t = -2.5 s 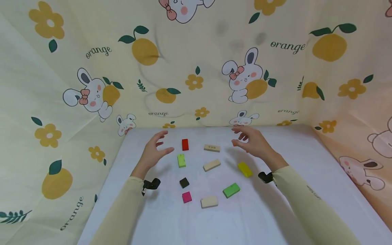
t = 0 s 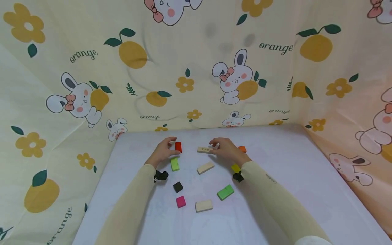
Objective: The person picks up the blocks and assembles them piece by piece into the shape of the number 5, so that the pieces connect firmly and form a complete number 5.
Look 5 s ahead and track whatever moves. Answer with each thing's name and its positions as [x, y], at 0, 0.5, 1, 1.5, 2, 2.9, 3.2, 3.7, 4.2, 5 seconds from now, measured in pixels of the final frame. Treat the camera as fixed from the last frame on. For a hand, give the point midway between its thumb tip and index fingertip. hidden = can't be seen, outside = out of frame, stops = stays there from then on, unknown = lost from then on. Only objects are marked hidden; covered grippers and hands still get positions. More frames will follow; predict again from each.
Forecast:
red rectangular block: [178, 146] [178, 147] [178, 146] [179, 147] [186, 144] [194, 148] [195, 147] [194, 147] [194, 147] hidden
left hand: [182, 145] [183, 146] [183, 147] [184, 147] [192, 145] [201, 149] [201, 148] [200, 148] [201, 146] [210, 149]
right hand: [213, 148] [212, 150] [211, 150] [212, 149] [212, 144] [212, 144] [211, 144] [211, 144] [210, 143] [227, 132]

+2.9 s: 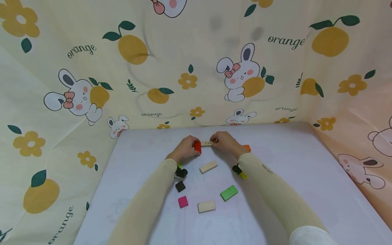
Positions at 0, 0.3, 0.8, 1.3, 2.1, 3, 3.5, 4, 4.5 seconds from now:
small orange square block: [234, 141] [234, 141] [234, 141] [234, 141] [234, 141] [231, 142] [227, 138] [220, 139] [217, 142]
left hand: [204, 147] [203, 146] [203, 146] [204, 145] [213, 147] stops
right hand: [215, 143] [214, 142] [214, 142] [213, 142] [231, 131] [234, 142] [229, 138] [223, 139] [219, 142]

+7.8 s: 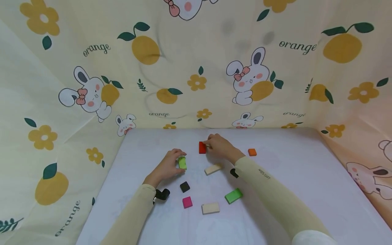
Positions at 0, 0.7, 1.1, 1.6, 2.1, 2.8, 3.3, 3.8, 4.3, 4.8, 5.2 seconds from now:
light green rectangular block: [183, 163] [183, 162] [183, 163] [191, 161] [200, 158] [203, 158] stops
left hand: [190, 162] [190, 162] [190, 162] [198, 160] [207, 158] [210, 158] [210, 158] [207, 157] [204, 159] stops

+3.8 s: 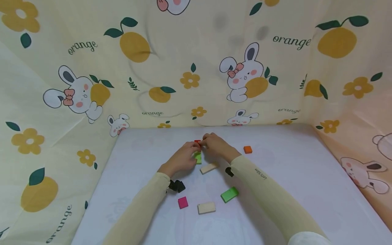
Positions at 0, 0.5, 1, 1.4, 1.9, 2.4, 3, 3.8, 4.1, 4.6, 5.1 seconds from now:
plain long wooden block: [209, 168] [209, 168] [209, 168] [209, 168] [209, 168] [209, 168] [207, 169] [208, 159] stops
right hand: [206, 146] [206, 145] [206, 146] [206, 145] [212, 143] [211, 162] [211, 168] [213, 158] stops

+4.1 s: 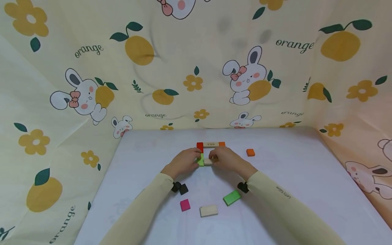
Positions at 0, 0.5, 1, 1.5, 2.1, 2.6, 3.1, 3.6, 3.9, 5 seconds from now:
small orange square block: [251, 152] [251, 152] [251, 152] [251, 152] [251, 152] [251, 152] [251, 152] [251, 152] [250, 151] [235, 154]
left hand: [203, 162] [204, 162] [203, 162] [204, 162] [206, 158] [212, 161] [216, 170] [217, 170] [217, 171] [219, 173]
right hand: [215, 161] [214, 162] [214, 162] [213, 162] [212, 162] [220, 153] [255, 147] [253, 151] [251, 152] [236, 155]

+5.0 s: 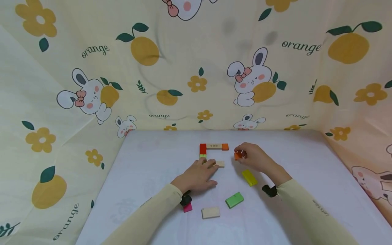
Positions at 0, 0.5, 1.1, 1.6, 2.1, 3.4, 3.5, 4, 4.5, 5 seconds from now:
small orange square block: [238, 156] [229, 161] [228, 163] stops
right hand: [240, 157] [230, 162] [228, 164] [228, 165] [228, 165] [246, 160] [248, 163] [253, 174] [251, 178] [249, 178]

